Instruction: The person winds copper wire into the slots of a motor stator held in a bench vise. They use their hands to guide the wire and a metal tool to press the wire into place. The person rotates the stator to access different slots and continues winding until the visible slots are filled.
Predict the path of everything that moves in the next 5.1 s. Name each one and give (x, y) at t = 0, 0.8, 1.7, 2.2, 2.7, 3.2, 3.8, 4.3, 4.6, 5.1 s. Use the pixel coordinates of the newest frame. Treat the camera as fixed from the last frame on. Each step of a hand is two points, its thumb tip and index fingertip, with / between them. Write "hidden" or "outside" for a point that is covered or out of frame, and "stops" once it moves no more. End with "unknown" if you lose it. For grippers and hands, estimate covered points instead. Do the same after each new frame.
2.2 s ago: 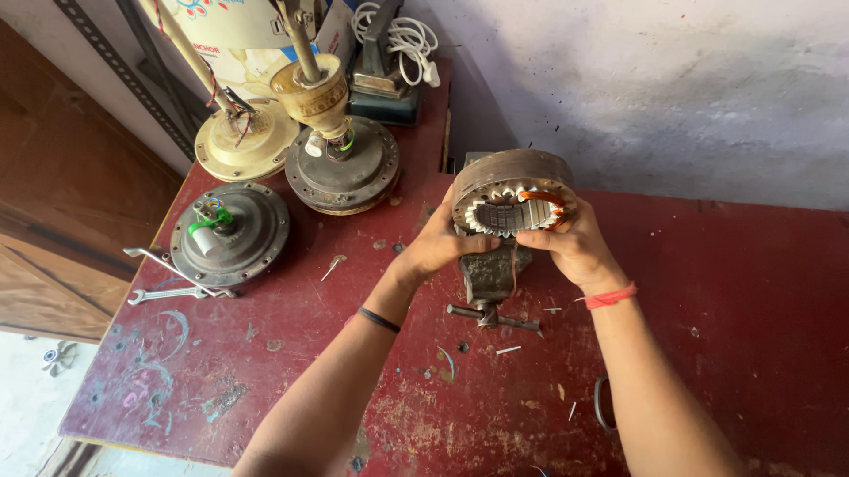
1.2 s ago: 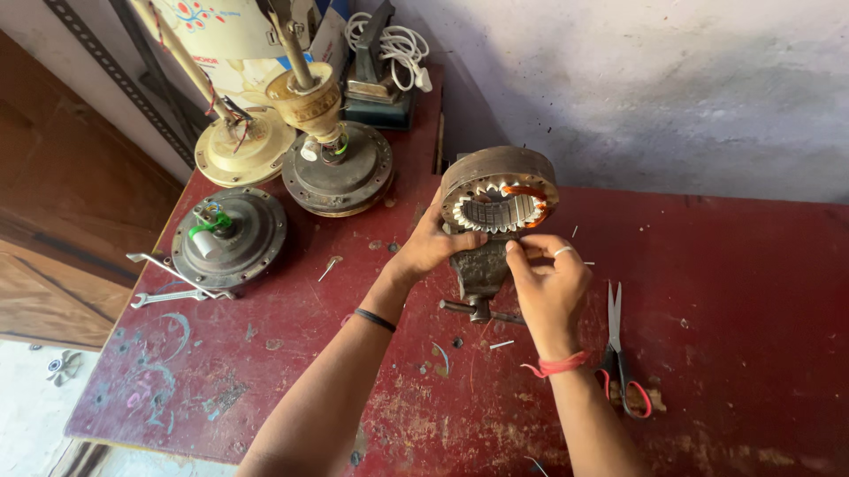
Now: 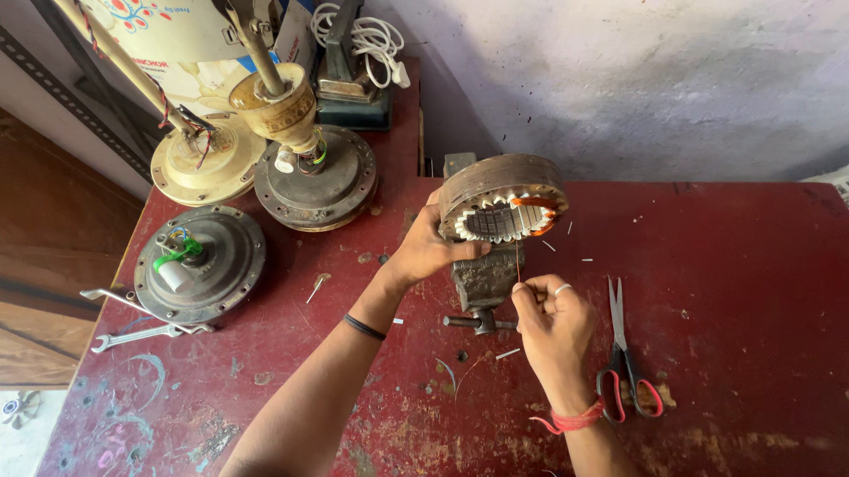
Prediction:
copper winding wire: (519, 276) (516, 283) (521, 294) (515, 279) (520, 296) (517, 297) (507, 303) (539, 302) (521, 292) (514, 294)
left hand: (487, 253)/(488, 215) (489, 255)/(485, 198) (483, 250)/(481, 194) (490, 258)/(481, 197) (488, 255)/(477, 199) (481, 249)/(472, 206) (475, 249)/(465, 204) (478, 250)/(469, 207) stops
right hand: (519, 287)/(517, 289) (499, 242)/(521, 192) (510, 247)/(514, 211) (515, 250)/(524, 190) (516, 249)/(516, 205) (507, 253)/(509, 206) (502, 256)/(505, 213) (513, 256)/(523, 199) (527, 253)/(558, 212) (508, 246)/(516, 197)

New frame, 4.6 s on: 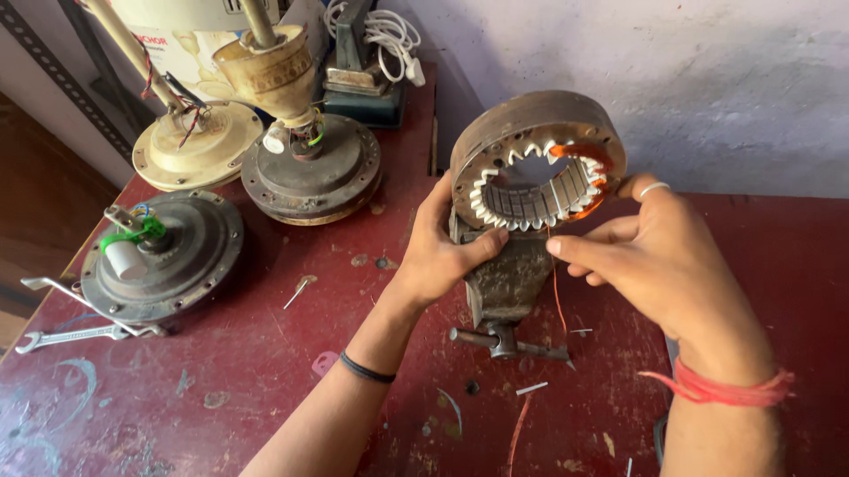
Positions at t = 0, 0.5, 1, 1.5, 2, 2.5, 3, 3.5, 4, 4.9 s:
copper winding wire: (558, 302) (554, 297) (552, 297) (553, 298) (566, 299) (551, 295) (578, 298) (576, 274) (547, 301) (554, 299)
right hand: (570, 247)/(611, 198) (548, 228)/(560, 167) (547, 226)/(547, 168) (548, 224)/(556, 162) (548, 234)/(544, 172) (541, 228)/(545, 166) (562, 242)/(569, 211) (593, 311)/(585, 311) outside/(641, 465) (573, 427)/(584, 396)

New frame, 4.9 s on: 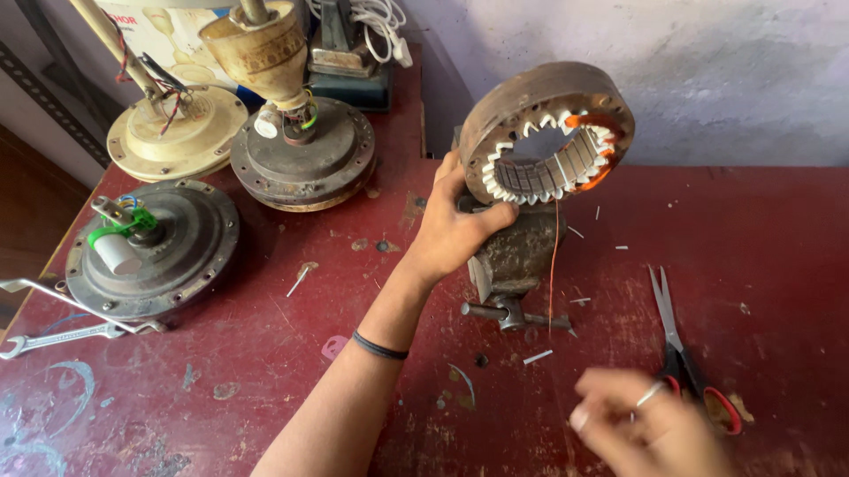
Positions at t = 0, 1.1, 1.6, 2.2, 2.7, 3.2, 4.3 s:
ring-shaped motor stator: (545, 138) (541, 140) (541, 141) (539, 147) (539, 157) (538, 157) (529, 146)
copper winding wire: (553, 276) (559, 275) (562, 277) (561, 273) (563, 269) (564, 300) (569, 329)
left hand: (509, 212)/(504, 171) (508, 214)/(503, 171) (514, 214)/(502, 165) (507, 218)/(504, 174) (508, 221)/(489, 148) (512, 221)/(502, 160) (507, 215)/(505, 171)
right hand: (579, 393)/(586, 364) (544, 208)/(548, 144) (544, 211)/(547, 150) (546, 212)/(541, 147) (550, 216)/(550, 150) (553, 212)/(549, 152) (564, 259)/(561, 249)

